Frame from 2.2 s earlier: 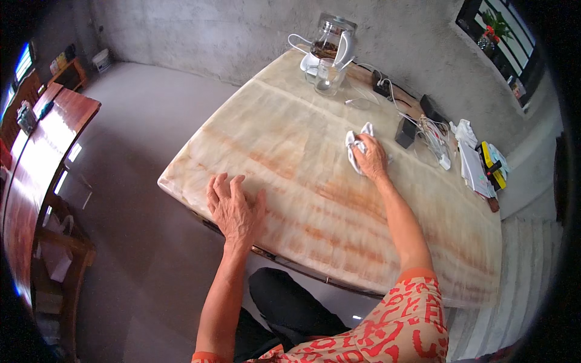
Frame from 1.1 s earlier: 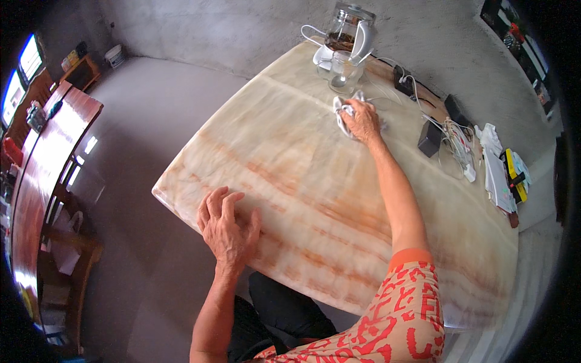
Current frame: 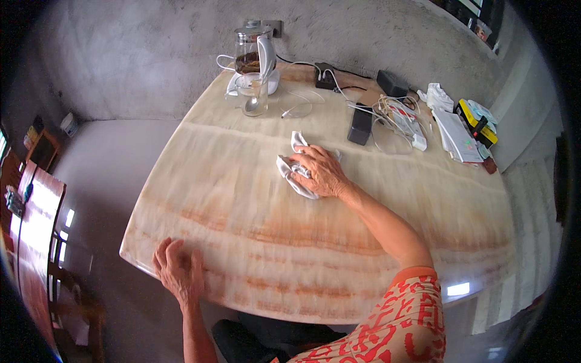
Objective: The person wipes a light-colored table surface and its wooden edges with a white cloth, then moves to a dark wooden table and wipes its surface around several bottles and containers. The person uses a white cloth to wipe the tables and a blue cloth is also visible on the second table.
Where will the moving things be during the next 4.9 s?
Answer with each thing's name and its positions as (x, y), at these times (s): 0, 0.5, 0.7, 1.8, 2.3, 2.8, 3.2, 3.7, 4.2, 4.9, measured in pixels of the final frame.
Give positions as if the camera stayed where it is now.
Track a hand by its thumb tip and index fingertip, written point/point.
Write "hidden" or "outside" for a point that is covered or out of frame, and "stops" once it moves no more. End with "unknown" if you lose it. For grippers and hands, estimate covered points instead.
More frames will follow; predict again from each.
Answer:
white cloth: (300, 167) (302, 129) (297, 153) (218, 129) (214, 231) (183, 178) (183, 147) (210, 205) (301, 176) (289, 232)
left hand: (192, 255)/(179, 244) (194, 257)/(181, 246) (192, 254)/(180, 243) (201, 258)/(187, 247) (195, 247)/(180, 240) (200, 248)/(189, 246) (201, 249)/(190, 247) (197, 245)/(188, 243) stops
right hand: (294, 177)/(293, 159) (295, 137)/(305, 120) (298, 170)/(297, 141) (217, 139)/(208, 127) (226, 253)/(209, 245) (187, 191)/(176, 183) (184, 156)/(177, 147) (220, 217)/(199, 197) (319, 115)/(298, 114) (295, 254)/(282, 236)

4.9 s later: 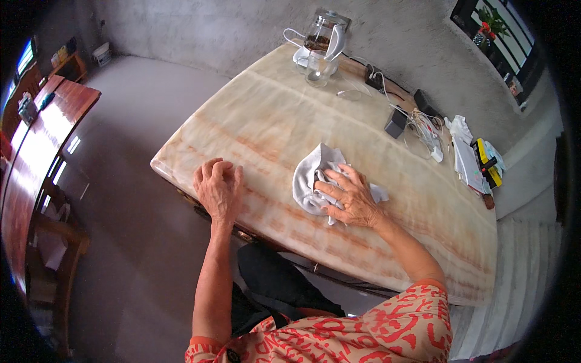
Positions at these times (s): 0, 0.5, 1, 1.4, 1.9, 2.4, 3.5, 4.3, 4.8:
white cloth: (325, 183) (329, 138) (363, 176) (373, 159) (383, 155) (385, 174) (182, 152) (282, 227) (323, 210)
left hand: (236, 170)/(228, 167) (235, 172)/(227, 169) (229, 171)/(221, 168) (228, 172)/(220, 169) (227, 174)/(220, 169) (231, 172)/(224, 168) (240, 175)/(229, 174) (214, 184)/(214, 179) (271, 171)/(255, 161)
right hand: (324, 205)/(318, 185) (325, 146)/(327, 129) (358, 189)/(364, 172) (363, 164)/(373, 149) (376, 158)/(384, 147) (372, 175)/(384, 163) (184, 174)/(171, 158) (294, 256)/(277, 250) (322, 233)/(319, 210)

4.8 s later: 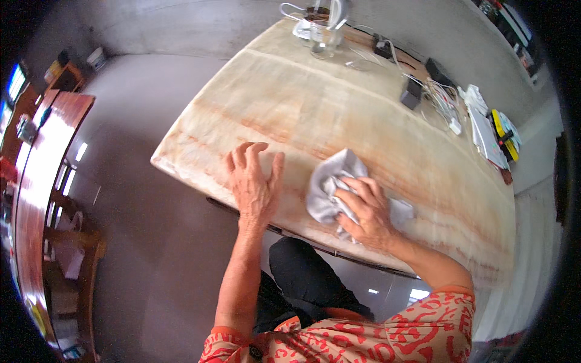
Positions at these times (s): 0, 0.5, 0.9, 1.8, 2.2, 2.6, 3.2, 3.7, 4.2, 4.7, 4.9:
white cloth: (340, 192) (419, 198) (415, 203) (464, 235) (433, 214) (477, 206) (439, 169) (464, 159) (422, 144) (472, 167) (485, 181)
left hand: (281, 156)/(263, 146) (269, 169)/(257, 150) (268, 164)/(259, 147) (260, 159)/(250, 142) (258, 158)/(249, 144) (387, 222)/(393, 206) (420, 237)/(421, 217) (418, 238)/(418, 223) (414, 238)/(418, 223) (411, 235)/(414, 222) (409, 235)/(414, 222)
right hand: (341, 217)/(337, 193) (406, 214)/(417, 197) (399, 213)/(411, 201) (456, 237)/(465, 231) (423, 230)/(431, 211) (467, 208)/(474, 199) (433, 182)/(438, 167) (455, 158)/(460, 154) (418, 157)/(419, 140) (466, 170)/(470, 160) (480, 182)/(484, 175)

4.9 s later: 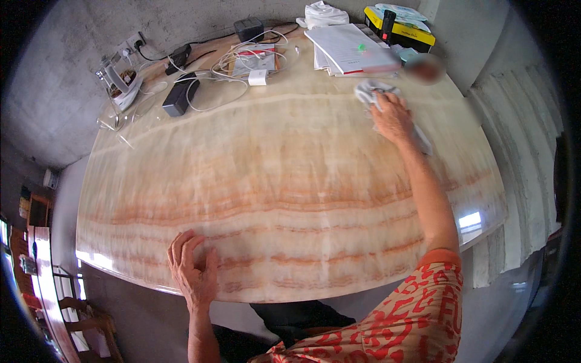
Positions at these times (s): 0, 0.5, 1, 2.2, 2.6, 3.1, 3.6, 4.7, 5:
white cloth: (381, 102) (350, 131) (340, 204) (381, 217) (407, 226) (474, 199) (497, 189) (473, 134) (425, 106)
left hand: (212, 254)/(202, 240) (214, 253)/(203, 239) (308, 250)/(304, 228) (332, 253)/(326, 230) (328, 256)/(328, 231) (317, 257)/(321, 231) (317, 264)/(320, 234) (333, 290)/(335, 241) (337, 291)/(337, 242)
right hand: (373, 108)/(377, 95) (341, 150)/(340, 127) (338, 233)/(328, 213) (366, 245)/(370, 222) (394, 251)/(404, 226) (465, 208)/(475, 194) (487, 188)/(495, 179) (463, 136)/(471, 127) (417, 116)/(421, 100)

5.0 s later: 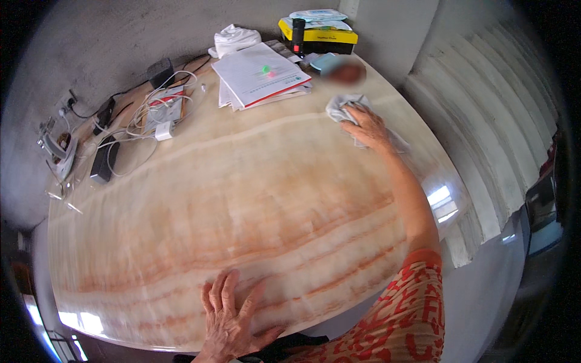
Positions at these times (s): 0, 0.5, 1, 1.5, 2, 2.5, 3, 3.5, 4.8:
white cloth: (351, 113) (305, 118) (238, 153) (191, 276) (155, 307) (197, 263) (205, 242) (174, 239) (185, 304)
left hand: (280, 330)/(264, 288) (284, 326)/(268, 284) (288, 317)/(271, 280) (211, 316)/(190, 310) (163, 326)/(137, 312) (181, 317)/(155, 306) (259, 249)/(237, 218) (211, 245)/(183, 213) (226, 312)/(192, 290)
right hand: (343, 125)/(346, 106) (294, 131)/(297, 110) (239, 171)/(233, 148) (222, 311)/(198, 299) (181, 337)/(159, 324) (195, 245)/(190, 225) (252, 187)/(249, 171) (239, 200)/(238, 188) (235, 245)/(229, 237)

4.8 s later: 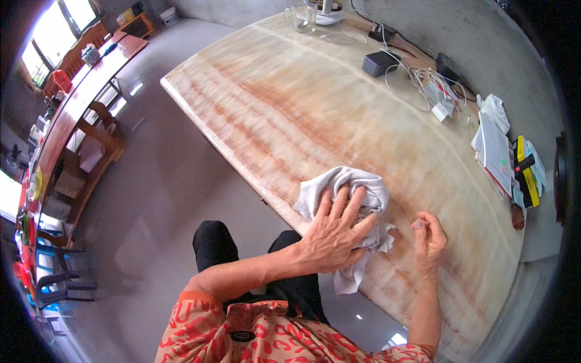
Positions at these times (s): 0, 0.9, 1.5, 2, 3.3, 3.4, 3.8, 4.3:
white cloth: (345, 211) (347, 155) (270, 156) (227, 103) (205, 83) (208, 87) (216, 74) (256, 77)
left hand: (359, 249)/(376, 212) (362, 177)/(371, 150) (289, 176)/(292, 144) (248, 112)/(244, 88) (214, 90)/(214, 73) (219, 96)/(220, 77) (230, 84)/(231, 64) (268, 94)/(272, 67)
right hand: (419, 223)/(419, 214) (395, 236)/(396, 231) (403, 237)/(402, 231) (405, 231)/(408, 222) (313, 171)/(323, 147) (312, 173)/(322, 147) (302, 170)/(324, 149) (287, 182)/(313, 167)

